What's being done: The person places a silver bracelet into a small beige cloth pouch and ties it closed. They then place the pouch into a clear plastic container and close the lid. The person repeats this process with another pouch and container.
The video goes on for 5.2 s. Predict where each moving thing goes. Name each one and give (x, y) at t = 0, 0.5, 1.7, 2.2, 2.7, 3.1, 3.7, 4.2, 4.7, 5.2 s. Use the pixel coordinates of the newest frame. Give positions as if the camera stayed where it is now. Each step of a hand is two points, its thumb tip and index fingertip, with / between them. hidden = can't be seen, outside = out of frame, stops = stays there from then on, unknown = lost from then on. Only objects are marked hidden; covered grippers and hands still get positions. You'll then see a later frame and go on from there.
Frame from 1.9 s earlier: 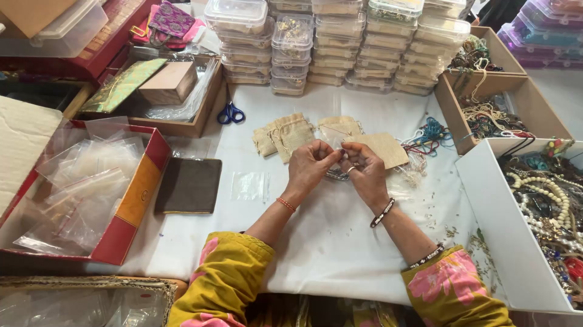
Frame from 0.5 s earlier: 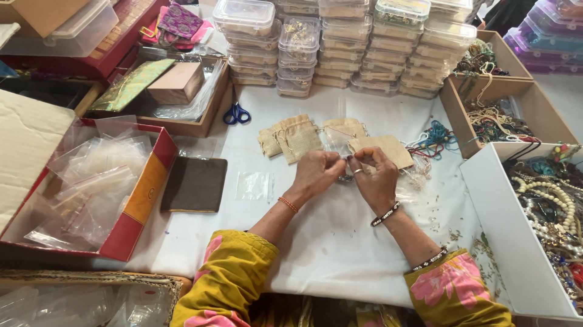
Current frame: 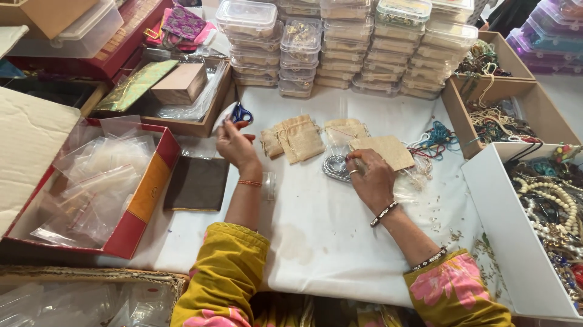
silver bead bracelet in clear zip bag: (337, 165) (341, 168) (344, 173) (348, 173) (346, 173) (345, 169) (345, 163) (357, 163) (351, 166) (339, 160)
small clear plastic packet with trinket: (224, 118) (238, 138) stops
left hand: (229, 118)/(237, 113) (327, 152)/(327, 141) (334, 157)/(334, 154) (336, 159)/(336, 155) (335, 159)/(336, 156) (338, 150)/(339, 152) (337, 146)/(342, 144) (348, 163)/(353, 150) (338, 155)/(343, 153) (318, 150)/(328, 146)
right hand: (350, 161)/(350, 158) (339, 177)/(341, 160) outside outside outside (349, 312)/(326, 298) (347, 168)/(342, 154) (365, 154)/(365, 149) (365, 166)/(359, 160) (341, 178)/(340, 159)

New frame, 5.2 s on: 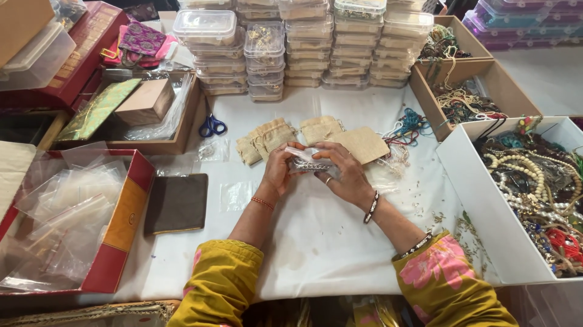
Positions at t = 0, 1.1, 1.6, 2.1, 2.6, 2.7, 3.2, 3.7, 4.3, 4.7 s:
silver bead bracelet in clear zip bag: (308, 163) (352, 140) (348, 142) (342, 140) (338, 140) (326, 155) (328, 147) (315, 154) (328, 160) (334, 162)
beige cloth drawstring pouch: (363, 144) (363, 144) (339, 151) (317, 142) (308, 150) (304, 147) (302, 148) (295, 160) (290, 142) (286, 142)
left hand: (293, 152)/(302, 147) (309, 150)/(306, 133) (313, 156)/(310, 143) (319, 156)/(313, 154) (310, 148)/(309, 160) (307, 152)/(307, 160) (315, 156)/(308, 166) (304, 149)/(299, 141) (313, 154)/(314, 144) (322, 159)/(325, 150)
right hand: (318, 178)/(314, 159) (349, 140)/(356, 132) (336, 156)/(342, 149) (335, 150)/(337, 143) (335, 153)/(334, 145) (330, 161)/(326, 158) (332, 159)/(327, 156) (328, 161)/(324, 148) (327, 161)/(325, 147) (326, 162)/(329, 137)

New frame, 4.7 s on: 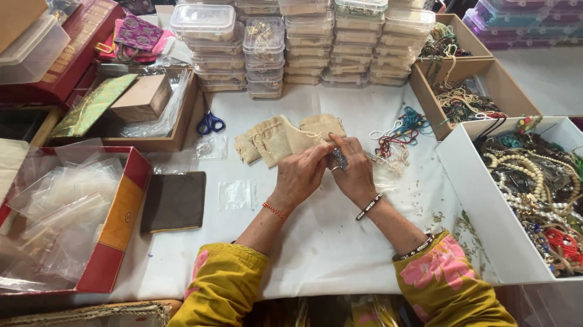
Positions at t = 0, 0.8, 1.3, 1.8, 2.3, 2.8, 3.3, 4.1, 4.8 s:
silver bead bracelet in clear zip bag: (337, 158) (344, 153) (337, 150) (327, 145) (326, 150) (339, 145) hidden hidden hidden
beige cloth drawstring pouch: (305, 136) (309, 130) (302, 127) (303, 137) (318, 167) (334, 159) (336, 152) (320, 158) (327, 150)
left hand: (325, 155)/(329, 145) (326, 163)/(321, 160) (316, 154)/(313, 154) (313, 151)/(312, 159) (306, 150)/(304, 155) (320, 150)/(328, 144) (325, 150)/(325, 141) (301, 140)/(311, 145) (304, 138)/(306, 137)
right hand: (329, 159)/(333, 133) (336, 150)/(346, 138) (329, 158)/(339, 130) (337, 154)/(348, 133) (341, 148)/(337, 129) (355, 136)/(355, 136) (361, 135)/(362, 137) (332, 149)/(327, 144) (345, 143)/(342, 136)

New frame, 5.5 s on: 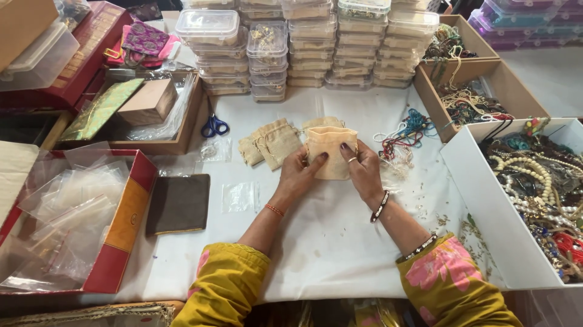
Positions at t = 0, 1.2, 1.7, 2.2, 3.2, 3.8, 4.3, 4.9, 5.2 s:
beige cloth drawstring pouch: (331, 153) (323, 162) (325, 159) (330, 164) (322, 166) (323, 159) (317, 162) (323, 160) (322, 170)
left hand: (327, 155)/(324, 147) (320, 157)/(322, 156) (308, 156)/(313, 133) (317, 163)/(322, 155) (316, 156)/(318, 153) (318, 152)/(323, 156) (311, 146)/(314, 152) (320, 158)/(319, 148) (317, 159)/(322, 155)
right hand: (345, 145)/(339, 139) (333, 153)/(327, 154) (335, 158)/(336, 142) (333, 165)/(333, 142) (315, 184)/(316, 164) (330, 158)/(337, 148) (324, 163)/(325, 167) (332, 157)/(329, 148) (337, 164)/(329, 152)

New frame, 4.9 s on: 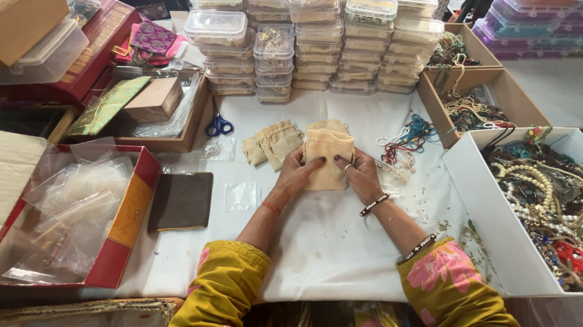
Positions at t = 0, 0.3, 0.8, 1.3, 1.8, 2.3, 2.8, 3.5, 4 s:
beige cloth drawstring pouch: (327, 161) (326, 172) (325, 173) (327, 172) (324, 162) (324, 160) (324, 160) (309, 158) (311, 162)
left hand: (324, 159)/(324, 150) (321, 160)/(326, 156) (307, 152)/(320, 155) (330, 174)/(323, 151) (325, 170)/(318, 142) (328, 175)/(324, 154) (327, 174)/(323, 154) (318, 162)/(312, 155) (313, 155)/(315, 144)
right hand: (336, 159)/(333, 150) (341, 166)/(334, 153) (337, 165)/(337, 165) (343, 166)/(337, 160) (330, 164)/(330, 148) (331, 163)/(332, 152) (338, 163)/(342, 138) (318, 188)/(316, 150) (317, 183)/(318, 150)

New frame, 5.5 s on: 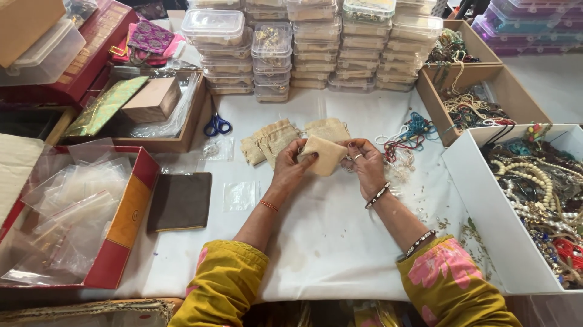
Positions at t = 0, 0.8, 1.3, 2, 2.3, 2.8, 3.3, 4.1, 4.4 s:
beige cloth drawstring pouch: (322, 155) (324, 156) (322, 159) (320, 163) (320, 160) (306, 154) (298, 150) (302, 157) (302, 157)
left hand: (317, 155)/(316, 143) (317, 154)/(315, 141) (319, 159)/(318, 150) (319, 174)/(318, 162) (321, 172)/(318, 161) (311, 157)/(301, 152) (294, 147)/(283, 121) (296, 145)/(293, 128) (303, 146)/(304, 125)
right hand: (351, 144)/(346, 142) (342, 150)/(341, 151) (339, 150)/(348, 130) (327, 171)/(329, 156) (327, 172)/(328, 157) (333, 163)/(332, 153) (332, 165)/(331, 160) (332, 160)/(332, 155) (332, 158)/(331, 152)

